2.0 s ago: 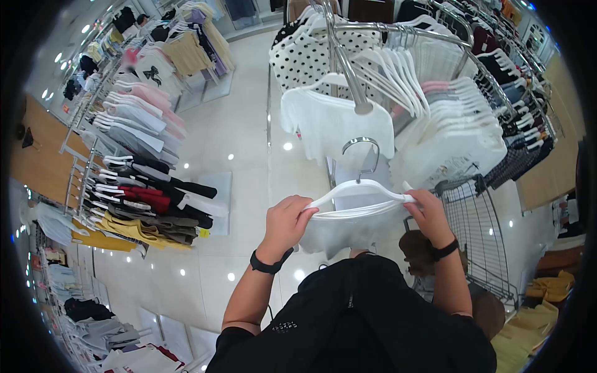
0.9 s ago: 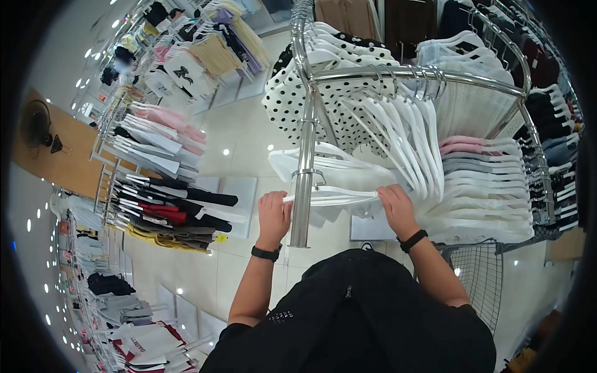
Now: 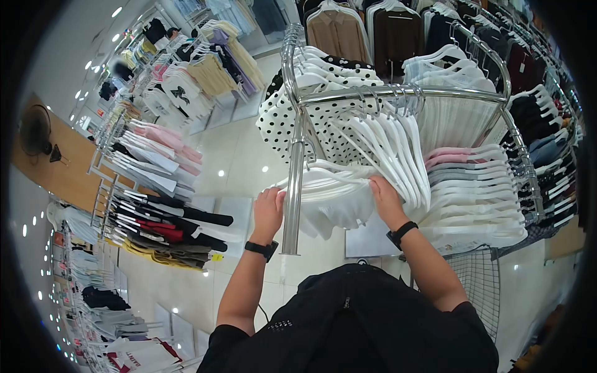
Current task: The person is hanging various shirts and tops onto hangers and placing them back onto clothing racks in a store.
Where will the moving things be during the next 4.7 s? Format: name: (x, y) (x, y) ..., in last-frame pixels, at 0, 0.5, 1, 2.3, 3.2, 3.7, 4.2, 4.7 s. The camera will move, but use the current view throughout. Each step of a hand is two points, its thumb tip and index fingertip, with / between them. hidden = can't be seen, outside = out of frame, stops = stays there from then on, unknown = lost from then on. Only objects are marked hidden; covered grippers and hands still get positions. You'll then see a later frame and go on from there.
white plastic hanger: (420, 157) (420, 157) (418, 153) (430, 288) (414, 365) (450, 370) outside (460, 341)
brown ribbed top: (415, 311) (415, 311) (415, 311) (415, 311) (415, 311) (415, 311) (416, 319) (382, 315)
left hand: (282, 191)/(281, 191) (277, 193)/(269, 185) (297, 292)/(296, 293) (286, 329)/(290, 323) (322, 327)/(319, 325) (394, 337)/(391, 333) (449, 344)/(448, 341) outside
right hand: (372, 181)/(371, 177) (379, 200)/(382, 193) (429, 167)/(427, 166) (409, 313)/(403, 312) outside outside outside/(440, 372) (437, 355)/(454, 340)

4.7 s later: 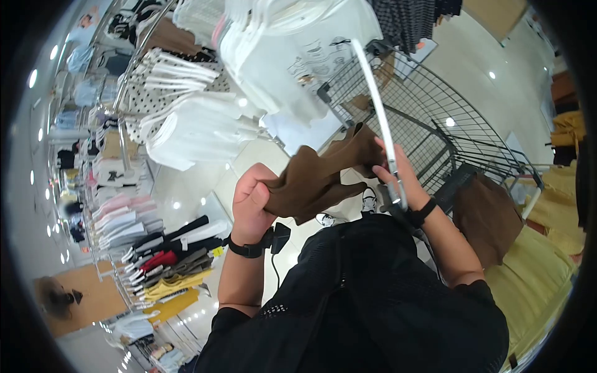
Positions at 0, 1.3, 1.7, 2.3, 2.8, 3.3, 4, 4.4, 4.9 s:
white plastic hanger: (384, 131) (180, 241) (185, 220) (215, 266) (228, 278) (240, 232) (314, 134) (360, 228) (211, 236)
brown ribbed top: (317, 177) (254, 220) (284, 209) (288, 203) (306, 231) (333, 222) (316, 188) (274, 213) (275, 218)
left hand: (257, 187)/(275, 187) (176, 253)/(174, 249) (218, 266)/(210, 253) (223, 259)/(226, 254) (268, 272)/(257, 269) (277, 259)/(267, 251) (223, 258)/(228, 257) (190, 256)/(196, 254) (201, 251)/(206, 251)
right hand: (372, 166)/(373, 134) (205, 279)/(204, 271) (208, 259)/(210, 255) (242, 260)/(238, 258) (281, 290)/(279, 278) (287, 264)/(292, 256) (329, 186)/(333, 175) (301, 216)/(318, 185) (241, 247)/(230, 255)

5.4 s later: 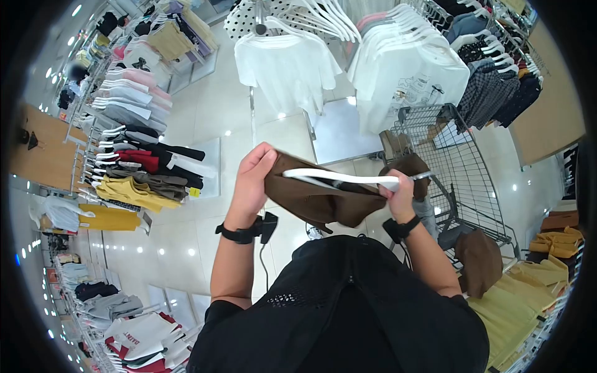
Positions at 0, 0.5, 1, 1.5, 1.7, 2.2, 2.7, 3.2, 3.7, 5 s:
white plastic hanger: (345, 180) (388, 207) (351, 182) (287, 165) (279, 160) (292, 140) (296, 58) (281, 58) (282, 54) (277, 49)
brown ribbed top: (322, 199) (374, 214) (349, 205) (296, 193) (290, 189) (301, 170) (300, 100) (286, 81) (287, 81) (291, 84)
white plastic hanger: hidden hidden hidden hidden hidden (343, 14) (343, 14) (343, 14) (343, 14) (358, 23)
left hand: (271, 149)/(277, 157) (368, 205)/(362, 194) (306, 199)/(303, 192) (244, 181)/(242, 174) (236, 181)/(234, 178) (249, 153)/(248, 151) (257, 73)/(254, 73) (247, 79)/(248, 76) (252, 66)/(248, 68) (257, 175)/(258, 180)
right hand: (399, 170)/(385, 182) (401, 208)/(402, 208) (395, 184)/(395, 173) (333, 169)/(337, 162) (325, 167)/(328, 160) (332, 144)/(335, 141) (336, 57)/(339, 54) (316, 46)/(319, 43) (326, 37)/(326, 32) (367, 49)/(370, 47)

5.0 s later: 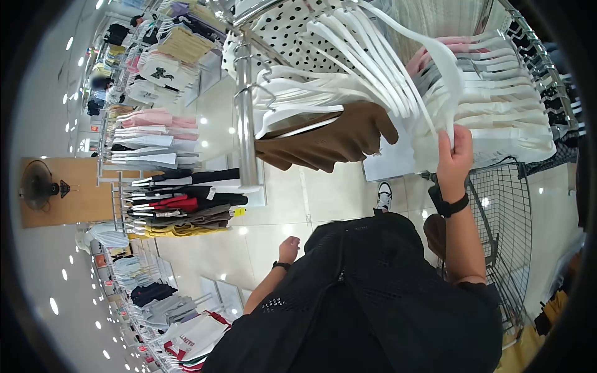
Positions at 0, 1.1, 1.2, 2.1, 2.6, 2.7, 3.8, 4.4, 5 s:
white plastic hanger: (431, 73) (465, 238) (464, 235) (445, 239) (447, 237) (445, 237) (440, 241) (440, 234) (441, 231)
left hand: (297, 237)/(299, 238) (317, 264)/(319, 265) (324, 262)/(326, 262) (346, 250)/(348, 250) (347, 250)/(349, 250) (341, 253)/(343, 253) (325, 261)/(328, 262) (319, 234)/(322, 234) (315, 245)/(317, 245)
right hand: (441, 131)/(445, 124) (462, 260)/(460, 253) (462, 260)/(463, 252) (457, 262)/(455, 257) (458, 263)/(455, 257) (457, 261)/(458, 251) (454, 260)/(455, 251) (450, 256)/(456, 252) (451, 253)/(453, 253)

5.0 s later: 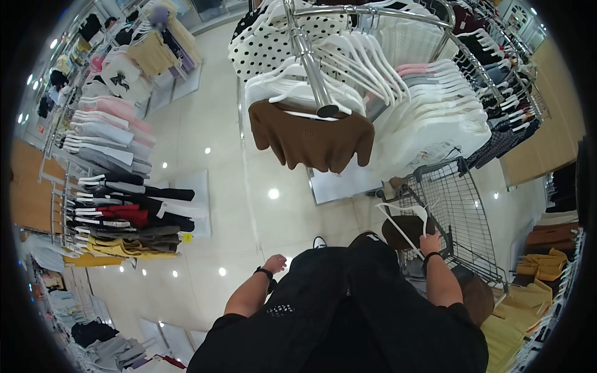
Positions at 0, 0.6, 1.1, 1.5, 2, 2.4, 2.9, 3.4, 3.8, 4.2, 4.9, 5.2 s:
white plastic hanger: (409, 219) (409, 220) (461, 218) (476, 255) (469, 255) (481, 234) (468, 198) (492, 205) (378, 228) (404, 228) (353, 210) (353, 228)
brown top with printed logo: (402, 231) (402, 231) (402, 231) (402, 231) (405, 232) (404, 218) (378, 202) (359, 219) (362, 253) (355, 254) (319, 239) (314, 238)
left hand: (285, 258)/(286, 259) (289, 255)/(292, 249) (307, 249)/(306, 250) (427, 233)/(425, 233) (440, 245)/(439, 242) (479, 193)/(474, 200) (446, 188)/(444, 190) (338, 228)/(339, 231) (375, 267)/(376, 257) (370, 268)/(362, 265) (318, 257)/(327, 259) (274, 247)/(286, 252)
right hand: (422, 235)/(423, 236) (423, 236)/(424, 237) (457, 242)/(457, 238) (474, 251)/(472, 249) (466, 254)/(464, 253) (466, 245)/(464, 240) (457, 227)/(456, 225) (460, 243)/(459, 243) (382, 268)/(384, 267) (403, 256)/(408, 245) (420, 222)/(399, 233) (414, 229)/(394, 233)

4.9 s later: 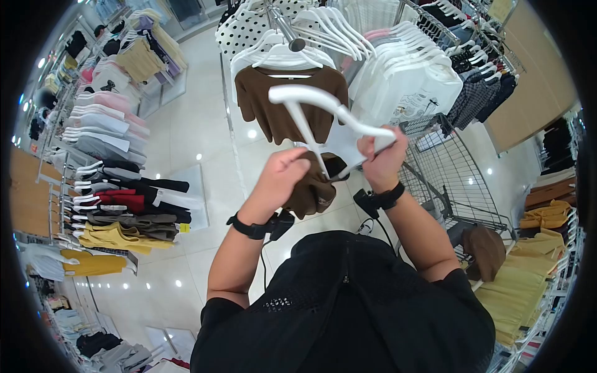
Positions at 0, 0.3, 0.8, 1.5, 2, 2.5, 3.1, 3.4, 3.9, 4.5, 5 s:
white plastic hanger: (331, 123) (338, 158) (352, 180) (344, 195) (320, 181) (325, 175) (307, 88) (298, 83) (302, 71) (297, 67) (297, 67)
brown top with printed logo: (311, 188) (304, 191) (335, 198) (347, 212) (318, 202) (321, 200) (315, 124) (300, 104) (302, 94) (298, 109) (298, 109)
white plastic hanger: hidden hidden hidden hidden (353, 30) (353, 30) (353, 30) (353, 30) (353, 30) (347, 28) (364, 18)
left hand: (303, 159)/(313, 163) (261, 153)/(273, 159) (323, 176)/(316, 173) (316, 200)/(309, 197) (289, 192)/(283, 186) (292, 181)/(287, 177) (275, 94)/(272, 92) (267, 99)/(263, 99) (268, 86)/(261, 78) (290, 180)/(291, 180) (283, 257)/(284, 259)
right hand: (396, 126)/(378, 138) (397, 150)/(379, 157) (370, 172)/(366, 176) (378, 167)/(374, 164) (364, 183)/(361, 180) (367, 175)/(364, 169) (346, 89)/(345, 86) (338, 75)/(333, 71) (343, 69)/(339, 62) (366, 47)/(365, 41) (389, 45)/(388, 48)

